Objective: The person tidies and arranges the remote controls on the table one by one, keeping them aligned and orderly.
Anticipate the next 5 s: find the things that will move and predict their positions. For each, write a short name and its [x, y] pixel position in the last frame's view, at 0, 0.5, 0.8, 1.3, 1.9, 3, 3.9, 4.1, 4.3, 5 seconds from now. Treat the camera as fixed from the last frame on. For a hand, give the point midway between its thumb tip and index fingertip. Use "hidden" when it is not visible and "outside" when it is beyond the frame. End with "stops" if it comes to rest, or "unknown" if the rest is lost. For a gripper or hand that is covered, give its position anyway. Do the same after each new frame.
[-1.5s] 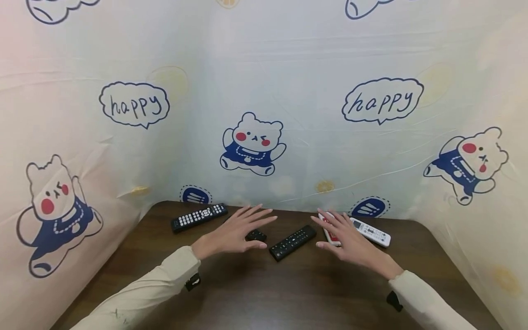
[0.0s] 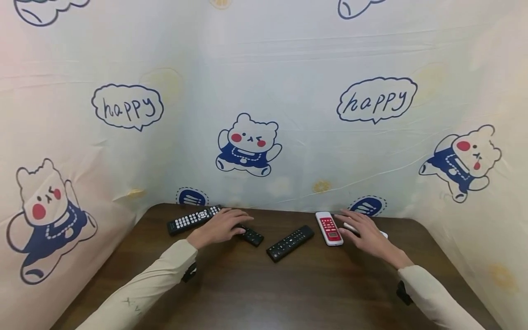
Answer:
white remote with gray display: [366, 231] [366, 231] [365, 230] [364, 230] [364, 230] [365, 234] [351, 240] [346, 243] [338, 247] [318, 262]
right hand: [332, 224] [337, 224] [342, 225] [352, 227] [354, 227] [361, 229] [348, 232] [343, 235] [335, 239] [315, 251]

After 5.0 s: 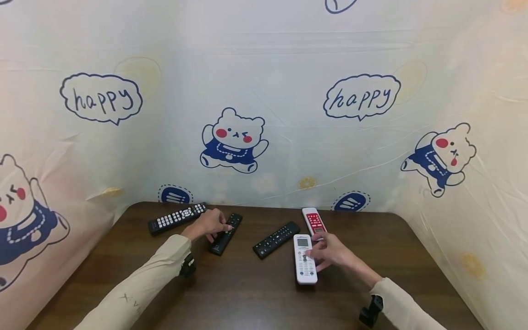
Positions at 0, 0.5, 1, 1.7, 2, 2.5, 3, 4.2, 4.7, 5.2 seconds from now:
right hand: [302, 248] [296, 254] [296, 256] [295, 255] [297, 252] [305, 237] [310, 226] [304, 222] [286, 227] [271, 234]

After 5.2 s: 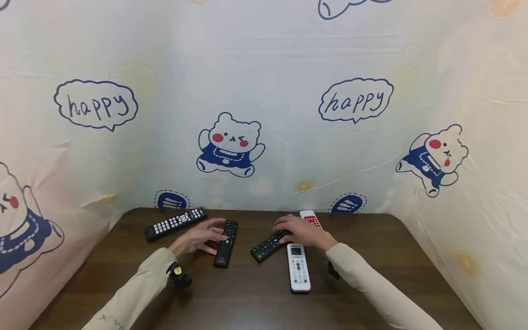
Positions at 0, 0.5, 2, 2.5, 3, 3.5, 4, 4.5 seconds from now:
black remote with many small buttons: [273, 244] [273, 234] [295, 215] [310, 223] [315, 237] [319, 258] [321, 271] [321, 271]
right hand: [269, 237] [265, 234] [288, 212] [304, 220] [310, 235] [313, 253] [314, 267] [315, 269]

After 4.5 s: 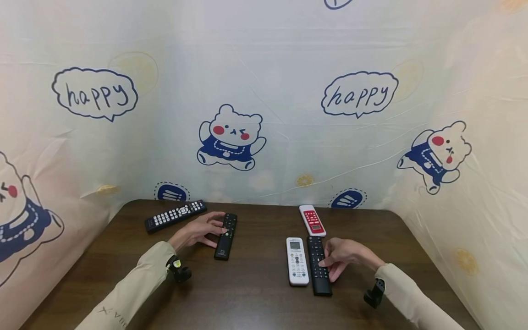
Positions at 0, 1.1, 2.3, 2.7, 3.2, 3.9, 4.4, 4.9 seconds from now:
black remote with many small buttons: [319, 266] [304, 261] stops
red and white remote: [313, 221] [313, 221] [313, 221] [313, 221] [313, 220] [324, 219] [332, 214] [339, 202]
right hand: [314, 263] [300, 257] [314, 231] [311, 219] [306, 224] [314, 217] [318, 213] [324, 202]

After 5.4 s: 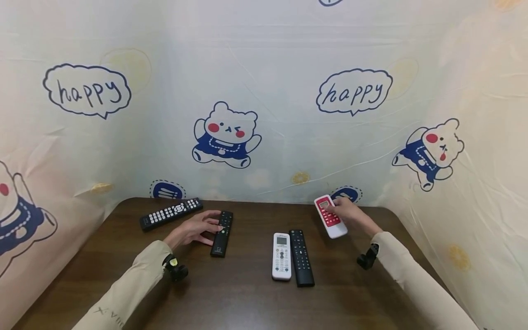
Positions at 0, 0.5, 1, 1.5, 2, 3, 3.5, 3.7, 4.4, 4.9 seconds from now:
red and white remote: [331, 216] [325, 223] [323, 227] [324, 234] [321, 238] [322, 246] stops
right hand: [318, 210] [317, 212] [318, 215] [320, 221] [317, 228] [318, 234] [319, 236] [319, 237] [313, 228] [293, 227]

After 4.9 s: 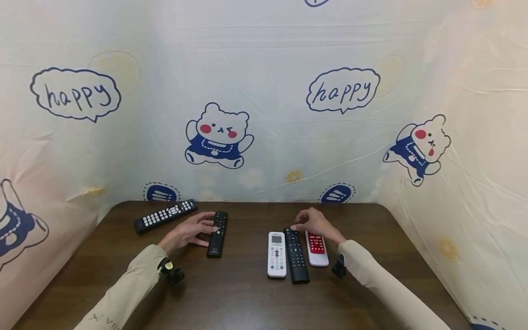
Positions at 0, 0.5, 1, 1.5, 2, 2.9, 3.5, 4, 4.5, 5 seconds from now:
slim black remote: [218, 235] [218, 235] [217, 235] [217, 236] [217, 236] [233, 239] [244, 247] [247, 249] [246, 251] [251, 253]
left hand: [207, 222] [207, 221] [207, 222] [206, 222] [206, 222] [222, 224] [234, 231] [238, 235] [236, 238] [240, 241]
right hand: [287, 226] [290, 226] [289, 223] [309, 225] [309, 231] stops

